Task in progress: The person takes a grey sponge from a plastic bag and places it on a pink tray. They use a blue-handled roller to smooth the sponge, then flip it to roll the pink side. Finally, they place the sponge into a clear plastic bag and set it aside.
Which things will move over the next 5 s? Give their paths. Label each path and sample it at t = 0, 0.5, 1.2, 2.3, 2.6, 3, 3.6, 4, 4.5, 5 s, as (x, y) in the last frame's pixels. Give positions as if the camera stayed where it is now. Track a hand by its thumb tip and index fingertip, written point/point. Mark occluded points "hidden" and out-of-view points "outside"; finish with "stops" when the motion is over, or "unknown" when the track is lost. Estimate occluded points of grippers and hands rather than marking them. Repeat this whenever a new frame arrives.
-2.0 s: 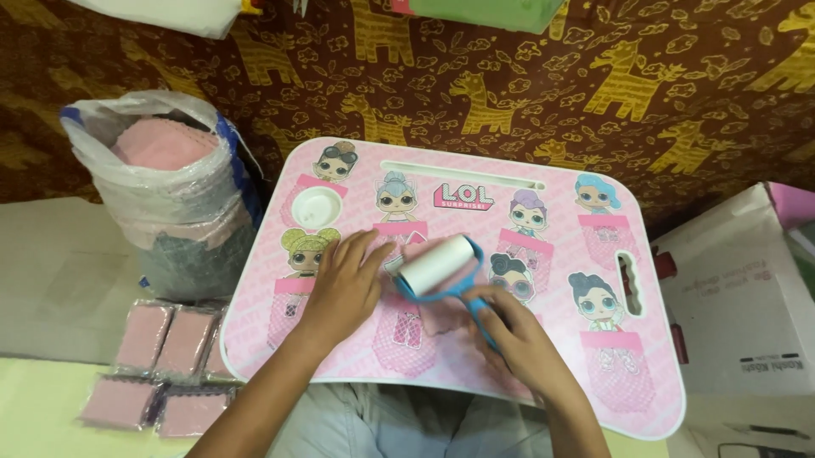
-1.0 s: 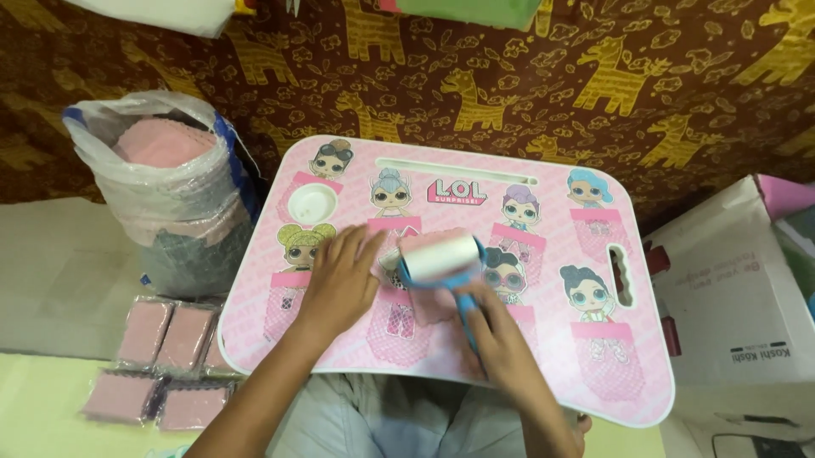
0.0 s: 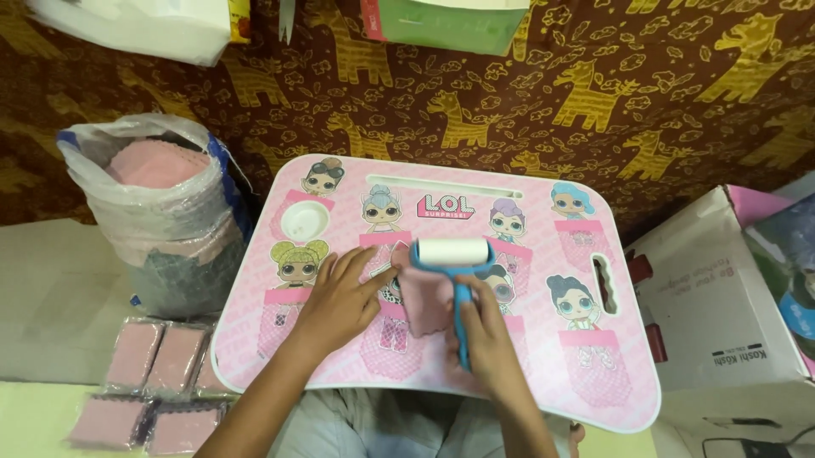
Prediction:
blue-handled lint roller: (453, 267) (467, 330) (447, 273) (458, 316) (442, 294) (425, 275) (457, 312) (455, 292) (430, 247) (477, 337)
pink sponge cloth with scalloped edges: (432, 291) (436, 278) (432, 296) (430, 269) (431, 286) (426, 300) (432, 266) (431, 264) (425, 283) (437, 278)
left hand: (370, 296)/(397, 269) (372, 297)/(397, 269) (369, 294)/(391, 268) (371, 297)/(397, 272) (366, 296)/(388, 266) (361, 287)/(379, 247) (370, 296)/(398, 273) (368, 291)/(391, 266) (361, 287)/(376, 249) (376, 293)/(398, 269)
right hand: (465, 301)/(455, 281) (485, 382)/(466, 364) (465, 298)/(450, 295) (489, 341)/(471, 337) (468, 314)/(454, 315) (447, 291)/(432, 296) (471, 348)/(459, 336) (481, 321)/(463, 312) (448, 266)/(432, 259) (502, 378)/(485, 368)

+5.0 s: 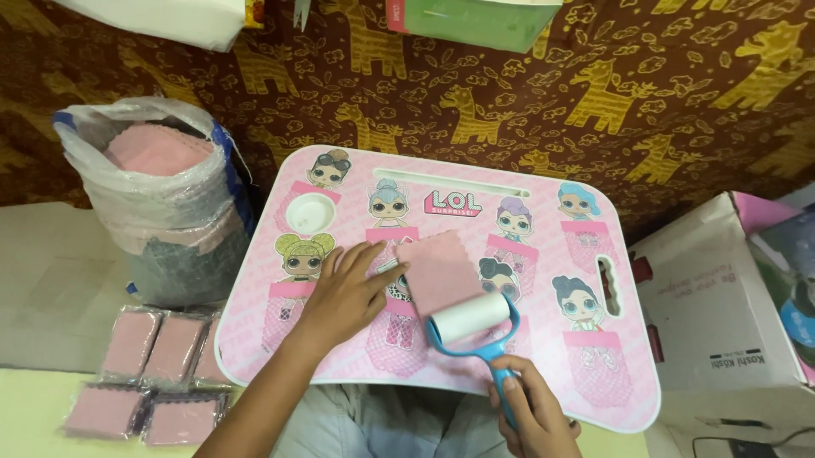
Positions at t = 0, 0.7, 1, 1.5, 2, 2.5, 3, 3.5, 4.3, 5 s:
blue-handled lint roller: (479, 335) (507, 92) outside (466, 26) stops
pink sponge cloth with scalloped edges: (443, 276) (441, 280) (440, 276) (441, 275) (443, 280) (439, 266) (444, 249) stops
left hand: (381, 289)/(405, 266) (384, 292)/(409, 269) (383, 291)/(408, 267) (385, 287)/(408, 265) (412, 269)/(399, 245) (414, 235)/(422, 221) (419, 223)/(425, 215) (412, 254)/(420, 247) (413, 268)/(421, 263) (413, 262)/(412, 260)
right hand: (506, 378)/(489, 367) (501, 190)/(505, 144) (468, 52)/outside (508, 61)/(517, 12) (458, 252)/(452, 235) (462, 244)/(463, 219) (474, 224)/(474, 219) (475, 259)/(475, 249) (477, 266)/(472, 257) (474, 271)/(472, 268)

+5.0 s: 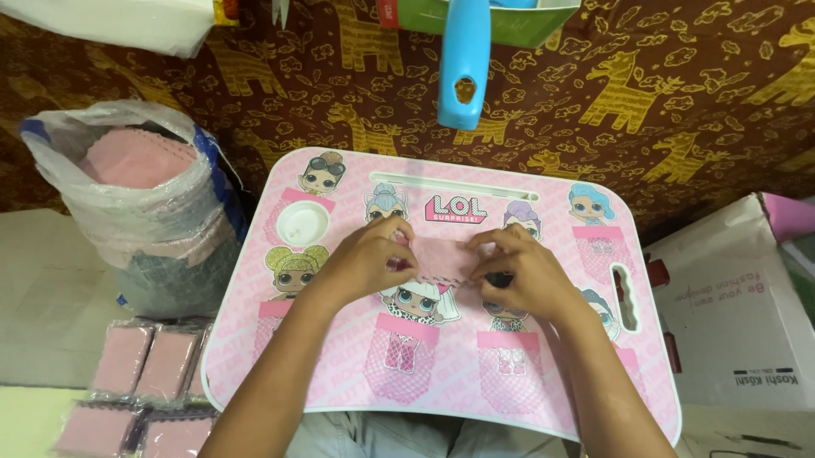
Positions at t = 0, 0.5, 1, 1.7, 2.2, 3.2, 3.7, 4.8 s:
blue-handled lint roller: (467, 25) (467, 25) (467, 25) (463, 2) (518, 100) (476, 322) (434, 271) (462, 278)
pink sponge cloth with scalloped edges: (443, 261) (428, 260) (427, 266) (430, 266) (432, 271) (431, 277) (435, 278) (438, 293)
left hand: (412, 276)/(410, 273) (396, 243)/(407, 245) (396, 236)/(411, 228) (402, 236)/(404, 241) (400, 243)/(403, 247) (408, 253)/(413, 248) (408, 250)/(412, 233) (405, 254)/(395, 229)
right hand: (477, 286)/(475, 281) (432, 323)/(420, 306) (448, 284)/(441, 273) outside (553, 198)/(543, 155) (507, 358)/(496, 350) (472, 294)/(451, 287) (475, 316)/(468, 302)

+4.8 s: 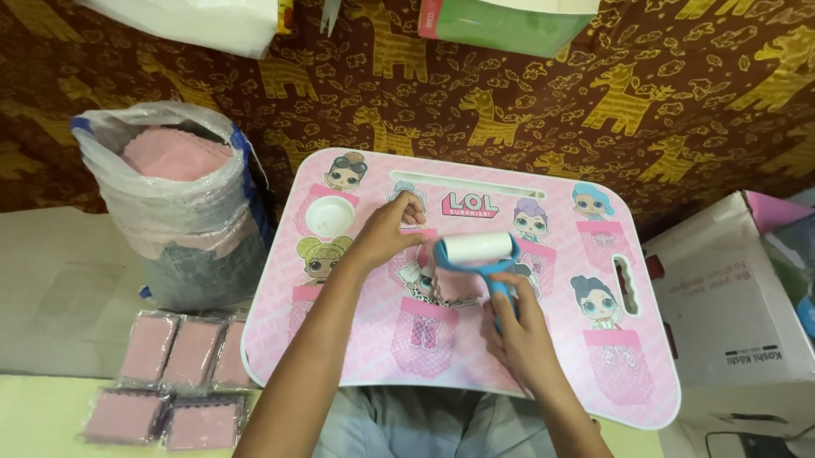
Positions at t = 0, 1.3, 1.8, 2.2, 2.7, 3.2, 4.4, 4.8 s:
blue-handled lint roller: (481, 262) (475, 267) (480, 284) (488, 292) (477, 256) (485, 281) (460, 256) (494, 287)
pink sponge cloth with scalloped edges: (458, 276) (446, 262) (448, 260) (453, 257) (454, 272) (451, 254) (453, 263) (451, 261)
left hand: (428, 240)/(420, 217) (429, 245)/(423, 216) (426, 241)/(422, 219) (429, 241)/(423, 218) (421, 222)/(420, 215) (427, 238)/(426, 214) stops
right hand: (497, 292)/(489, 280) (515, 284)/(499, 278) (511, 311)/(498, 307) (507, 331)/(499, 317) (494, 282)/(485, 274) (509, 317)/(498, 304) (502, 276)/(485, 270) (540, 313)/(519, 304)

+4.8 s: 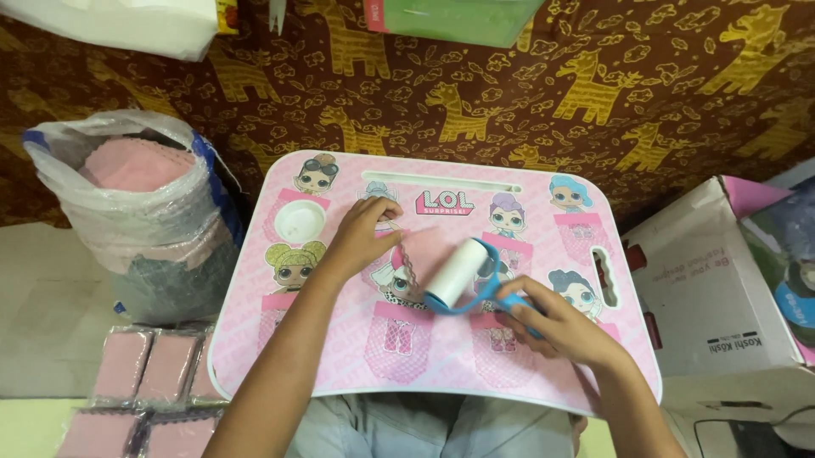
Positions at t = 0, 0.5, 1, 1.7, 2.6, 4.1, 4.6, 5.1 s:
blue-handled lint roller: (472, 285) (522, 222) (546, 208) (519, 218) (473, 338) (423, 268) (465, 287) (439, 278)
pink sponge cloth with scalloped edges: (427, 261) (444, 268) (449, 236) (437, 292) (437, 286) (439, 304) (437, 291) (441, 303)
left hand: (401, 238)/(400, 216) (429, 264)/(451, 261) (437, 235)/(452, 229) (394, 270)/(401, 257) (414, 266)/(400, 253) (391, 235)/(395, 228) (412, 267)/(405, 242) (404, 258)/(402, 238)
right hand: (515, 310)/(494, 302) (544, 254)/(536, 240) (551, 242)/(547, 226) (537, 257)/(532, 240) (497, 385)/(490, 369) (464, 288)/(447, 283) (508, 309)/(489, 301) (475, 308)/(458, 295)

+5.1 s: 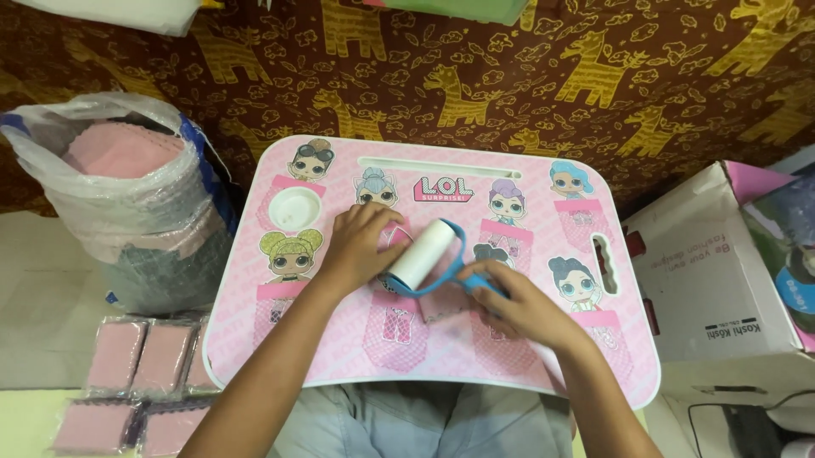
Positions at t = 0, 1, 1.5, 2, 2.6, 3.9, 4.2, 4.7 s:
blue-handled lint roller: (439, 265) (462, 284) (471, 304) (467, 288) (437, 263) (473, 280) (495, 302) (496, 136)
pink sponge cloth with scalloped edges: (441, 290) (438, 288) (437, 271) (435, 277) (440, 290) (435, 270) (438, 275) (443, 278)
right hand: (476, 294)/(459, 281) (482, 320)/(472, 309) (493, 345)/(482, 335) (487, 329)/(477, 317) (474, 288)/(457, 276) (514, 309)/(493, 299) (532, 335)/(518, 329) (512, 233)/(499, 193)

